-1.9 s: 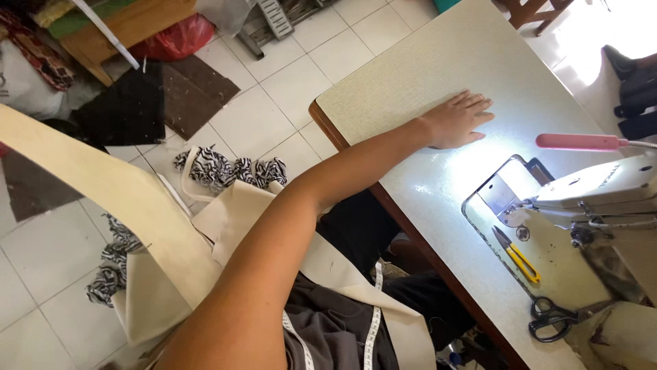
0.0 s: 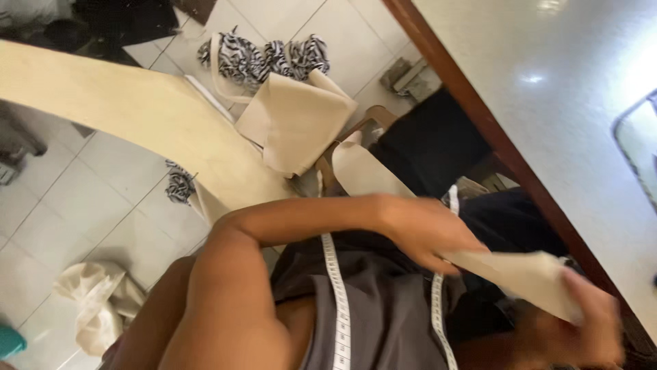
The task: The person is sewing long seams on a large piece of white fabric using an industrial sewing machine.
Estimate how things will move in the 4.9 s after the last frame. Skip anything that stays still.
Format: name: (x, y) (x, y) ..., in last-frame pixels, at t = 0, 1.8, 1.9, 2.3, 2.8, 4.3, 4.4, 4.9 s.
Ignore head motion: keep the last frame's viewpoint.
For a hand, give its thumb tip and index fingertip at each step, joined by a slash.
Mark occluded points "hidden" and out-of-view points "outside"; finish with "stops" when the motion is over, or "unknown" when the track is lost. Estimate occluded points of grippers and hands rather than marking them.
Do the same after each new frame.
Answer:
long cream fabric strip: (493, 269) hidden (381, 222) (373, 229) (402, 232) (426, 113) (438, 107) (522, 169)
long cream fabric strip: hidden outside outside (446, 282) (438, 281) (651, 304) (640, 316) outside
right hand: (553, 274)/(547, 258) (576, 339)/(574, 317) (522, 299)/(520, 285) (436, 279)/(441, 273) (434, 274)/(431, 280) (483, 278)/(481, 254) (476, 287)/(496, 244) outside

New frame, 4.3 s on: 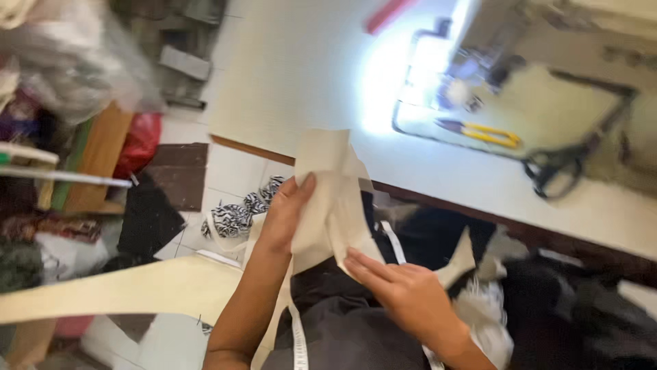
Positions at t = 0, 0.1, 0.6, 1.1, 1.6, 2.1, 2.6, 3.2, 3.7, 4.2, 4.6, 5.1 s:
long cream fabric strip: (320, 195) (315, 189) (331, 201) (339, 160) (380, 151) (304, 119) (315, 122) (304, 149) (311, 112) (309, 107) stops
long cream fabric strip: (351, 226) (336, 234) (387, 137) (285, 194) (362, 177) (260, 151) (265, 149) (265, 164) (307, 119) (306, 116) (301, 118) (309, 109)
yellow thread snips: (480, 133) (480, 133) (480, 133) (480, 133) (480, 133) (480, 133) (480, 133) (480, 133) (480, 133) (482, 148) (543, 131) (575, 137)
left hand: (310, 179)/(323, 178) (309, 191)/(318, 195) (328, 228)/(345, 213) (334, 175)/(322, 157) (321, 242)/(342, 218) (212, 180)/(223, 164) (241, 208)/(254, 197) (279, 211)/(287, 199) (295, 83)/(287, 45) (403, 125)/(395, 123) (404, 139)/(399, 131) (404, 138)/(399, 130)
right hand: (370, 282)/(347, 261) (360, 288)/(353, 250) (401, 140)/(402, 135) (361, 168)/(344, 147) (448, 28)/(463, 43) (431, 42)/(443, 54) (370, 36)/(394, 29) (316, 92)/(327, 90) (377, 129)/(382, 130) (466, 147)/(487, 135) (533, 129)/(555, 119) (407, 165)/(434, 131)

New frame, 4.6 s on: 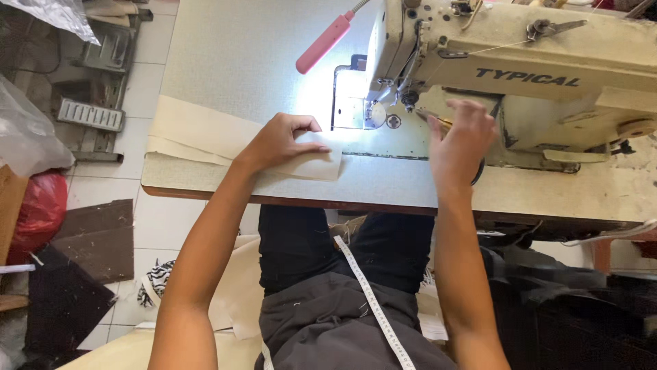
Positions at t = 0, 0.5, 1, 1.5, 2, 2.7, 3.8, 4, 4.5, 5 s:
long cream fabric strip: (221, 154) (224, 150) (227, 153) (226, 148) (231, 145) (228, 147) (224, 144) (221, 144) (222, 144) (227, 144)
yellow thread snips: (435, 119) (451, 123) stops
left hand: (327, 150)/(320, 143) (327, 149)/(321, 143) (328, 146)/(321, 141) (339, 130)/(329, 128) (342, 129)/(332, 129) (341, 130)/(333, 127) (344, 117)/(326, 120) (343, 117)/(314, 112) (346, 115)/(316, 112) (345, 117)/(331, 119)
right hand: (427, 118)/(441, 107) (336, 173)/(351, 136) (346, 175)/(353, 142) (390, 115)/(405, 122) (346, 178)/(364, 132) (384, 108)/(416, 115) (340, 141)/(346, 145) (343, 140)/(349, 152) (342, 151)/(357, 134) (347, 154)/(361, 125)

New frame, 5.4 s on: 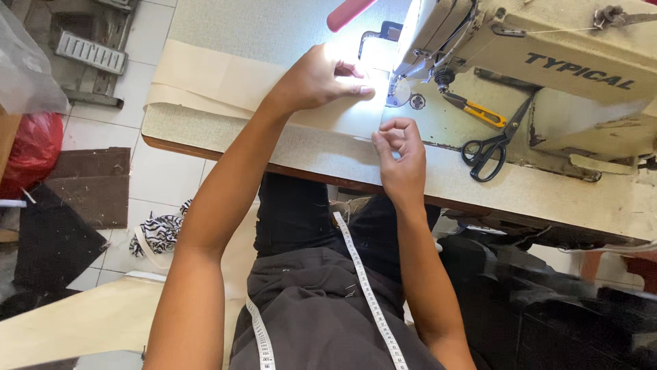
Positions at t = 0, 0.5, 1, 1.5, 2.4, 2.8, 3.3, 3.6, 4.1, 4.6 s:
long cream fabric strip: (246, 85) (247, 89) (264, 91) (271, 83) (276, 79) (274, 78) (275, 76) (269, 77) (274, 78) (269, 78)
long cream fabric strip: (241, 103) (242, 106) (260, 109) (267, 100) (272, 96) (269, 95) (271, 95) (265, 94) (270, 96) (264, 95)
left hand: (373, 93)/(361, 92) (376, 90)/(354, 89) (385, 106)/(374, 101) (387, 94)/(379, 71) (386, 87)/(385, 72) (386, 87)/(386, 71) (386, 86)/(385, 70) (385, 81)/(382, 62) (385, 89)/(386, 72) (380, 127)/(385, 114)
right hand: (376, 134)/(384, 132) (378, 138)/(379, 128) (383, 140)/(384, 140) (389, 129)/(392, 125) (393, 125)/(395, 122) (392, 125)/(395, 122) (391, 123)/(394, 120) (397, 127)/(400, 124) stops

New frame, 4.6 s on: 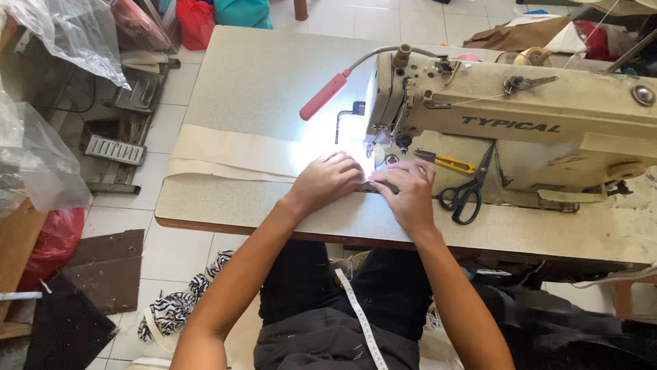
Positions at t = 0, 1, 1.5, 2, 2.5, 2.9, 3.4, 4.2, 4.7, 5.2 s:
long cream fabric strip: (257, 157) (266, 155) (265, 152) (264, 143) (264, 142) (265, 144) (266, 144) (264, 141) (266, 135) (265, 134)
long cream fabric strip: (254, 172) (263, 170) (262, 167) (262, 156) (260, 156) (262, 158) (263, 157) (261, 154) (263, 149) (263, 147)
left hand: (358, 186)/(360, 175) (358, 180)/(364, 174) (359, 176)/(362, 167) (360, 166)/(356, 162) (359, 172)/(361, 165) (352, 171)/(362, 161) (350, 175)/(364, 168) (356, 182)/(365, 173) (359, 177)/(365, 163) (360, 172)/(364, 158)
right hand: (372, 184)/(371, 179) (525, 194)/(545, 185) (527, 197)/(552, 183) (529, 198)/(551, 184) (525, 195)/(540, 187) (531, 198)/(549, 184) stops

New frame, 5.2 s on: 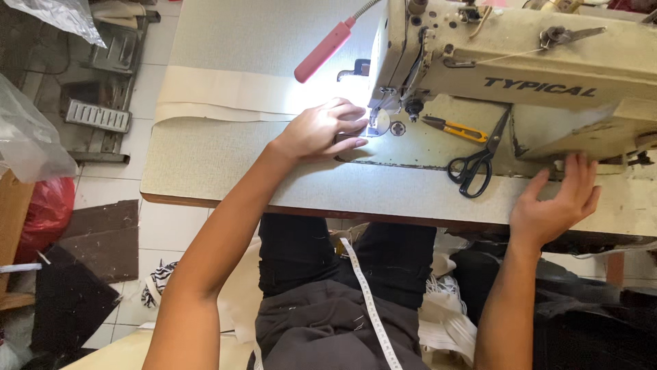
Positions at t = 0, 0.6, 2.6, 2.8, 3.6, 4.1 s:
long cream fabric strip: (257, 97) (258, 91) (249, 91) (245, 88) (237, 129) (237, 153)
long cream fabric strip: (255, 112) (255, 107) (246, 107) (242, 105) (255, 138) (244, 164)
left hand: (364, 140)/(368, 124) (363, 145)/(367, 129) (332, 114)/(342, 98) (324, 118)/(332, 97) (257, 166)/(258, 141) (222, 188)/(230, 166)
right hand: (547, 170)/(571, 151) (542, 165)/(564, 155) (641, 150)/(648, 143) (631, 155)/outside (410, 198)/(403, 194) (247, 224)/(241, 212)

